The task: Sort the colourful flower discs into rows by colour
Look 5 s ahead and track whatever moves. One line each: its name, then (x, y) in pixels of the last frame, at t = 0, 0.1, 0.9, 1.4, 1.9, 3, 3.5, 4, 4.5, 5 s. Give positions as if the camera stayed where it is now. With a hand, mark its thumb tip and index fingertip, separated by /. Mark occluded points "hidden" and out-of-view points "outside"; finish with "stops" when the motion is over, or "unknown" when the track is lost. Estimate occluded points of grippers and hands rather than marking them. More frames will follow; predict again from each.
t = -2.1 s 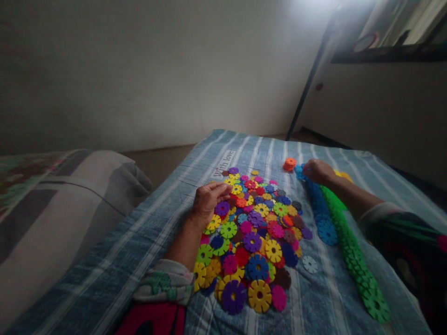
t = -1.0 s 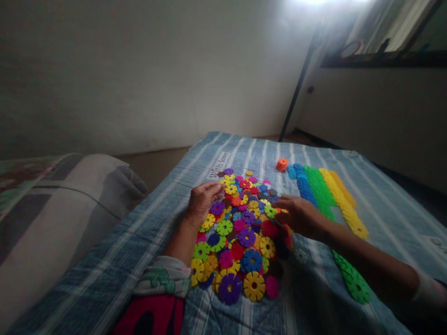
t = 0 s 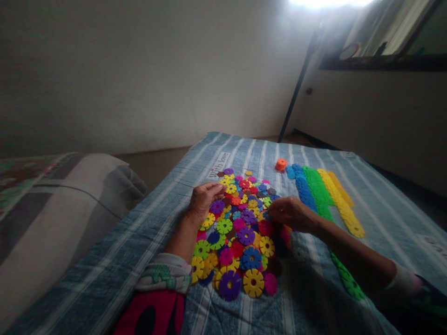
right hand: (274, 213)/(275, 221) (273, 209)/(275, 219) (264, 207)/(265, 216) (262, 220)/(264, 229) (256, 209)/(258, 209) (253, 216)/(254, 210) (253, 215)/(250, 209) (253, 215)/(251, 210) (260, 213)/(256, 213) (254, 206)/(254, 207)

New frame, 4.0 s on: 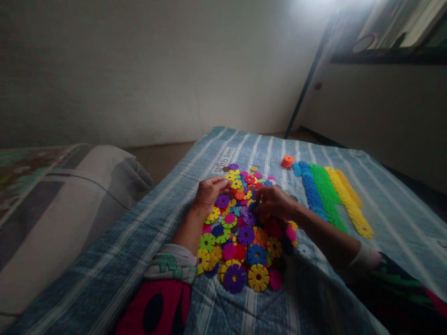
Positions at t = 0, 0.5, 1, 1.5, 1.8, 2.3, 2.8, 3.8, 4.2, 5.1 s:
light blue flower disc: (256, 195) (256, 195) (256, 195) (255, 194) (255, 196) (255, 199) (272, 187) (299, 167) (295, 167) (295, 169)
right hand: (257, 210)/(256, 205) (264, 209)/(261, 208) (259, 201)/(259, 202) (256, 198)/(251, 193) (255, 201)/(256, 204) (255, 208)/(250, 201) (255, 208)/(255, 207) (301, 169)/(298, 167) (300, 172)/(294, 171) (261, 195)/(261, 198)

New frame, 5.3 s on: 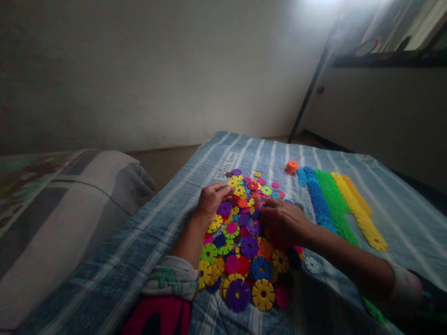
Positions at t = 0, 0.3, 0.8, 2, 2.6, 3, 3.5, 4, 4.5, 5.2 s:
light blue flower disc: (275, 195) (275, 195) hidden (276, 193) (286, 182) (307, 178) (301, 182) stops
left hand: (233, 187)/(233, 188) (234, 187)/(233, 189) (233, 187)/(233, 188) (233, 187)/(234, 188) (234, 187)/(233, 188) (234, 187)/(233, 188) (234, 187)/(233, 188) (234, 187)/(233, 188) (235, 189)/(235, 186) (250, 204)/(252, 203)
right hand: (266, 219)/(264, 221) (281, 214)/(282, 223) (264, 213)/(263, 213) (275, 196)/(274, 192) (285, 186)/(283, 184) (307, 181)/(304, 178) (301, 184)/(296, 181) (302, 184)/(298, 181) (269, 274)/(270, 278) (269, 304)/(262, 280)

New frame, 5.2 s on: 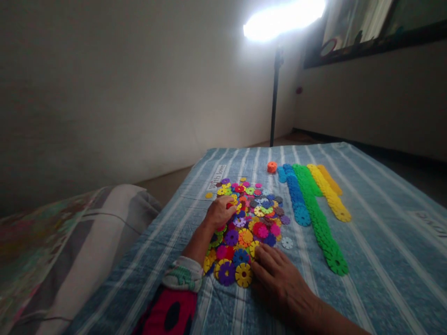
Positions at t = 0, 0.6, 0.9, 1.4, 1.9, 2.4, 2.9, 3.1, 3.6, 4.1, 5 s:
yellow flower disc: hidden hidden hidden hidden hidden hidden hidden hidden (227, 194) (260, 197) (344, 206)
left hand: (236, 206)/(238, 206) (245, 229)/(250, 226) (233, 223)/(239, 221) (231, 217)/(237, 212) (234, 207)/(238, 204) (260, 214)/(259, 212) (260, 216)/(256, 214) (258, 218)/(255, 213) (230, 197)/(226, 190) unknown
right hand: (254, 280)/(246, 263) (253, 279)/(247, 274) (251, 281)/(247, 274) (249, 281)/(247, 274) (249, 279)/(247, 273) (248, 281)/(246, 274) (247, 281)/(247, 274) (247, 282)/(245, 273) (247, 282)/(246, 276) (247, 282)/(247, 276) (248, 271)/(238, 260)

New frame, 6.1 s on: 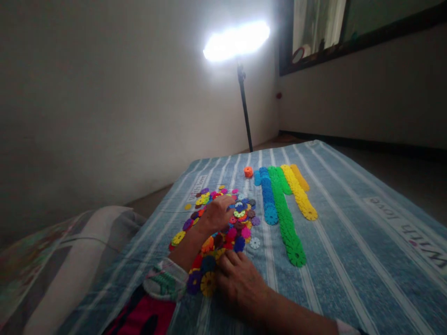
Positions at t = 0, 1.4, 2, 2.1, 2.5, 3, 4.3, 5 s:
left hand: (232, 210)/(236, 210) (211, 249)/(213, 251) (212, 244)/(217, 245) (213, 243)/(217, 244) (213, 241)/(218, 243) (217, 238)/(220, 241) (219, 239)/(224, 240) (190, 232)/(192, 227)
right hand: (215, 288)/(217, 281) (232, 271)/(229, 271) (233, 270)/(229, 271) (233, 270)/(229, 270) (233, 270)/(230, 271) (236, 267)/(232, 268) (232, 260)/(231, 267) (232, 261)/(233, 268)

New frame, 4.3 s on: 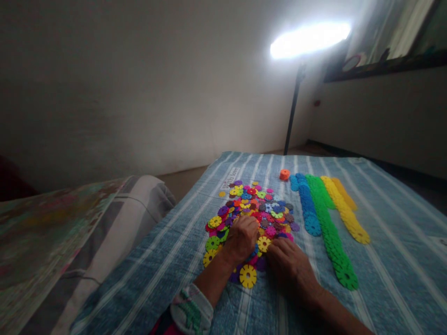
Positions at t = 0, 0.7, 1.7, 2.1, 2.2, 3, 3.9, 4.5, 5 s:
left hand: (256, 228)/(260, 231) (225, 214)/(226, 210) (233, 217)/(234, 209) (239, 219)/(241, 210) (240, 220)/(242, 210) (241, 221)/(243, 210) (254, 221)/(259, 212) (256, 220)/(258, 207) (236, 296)/(240, 238)

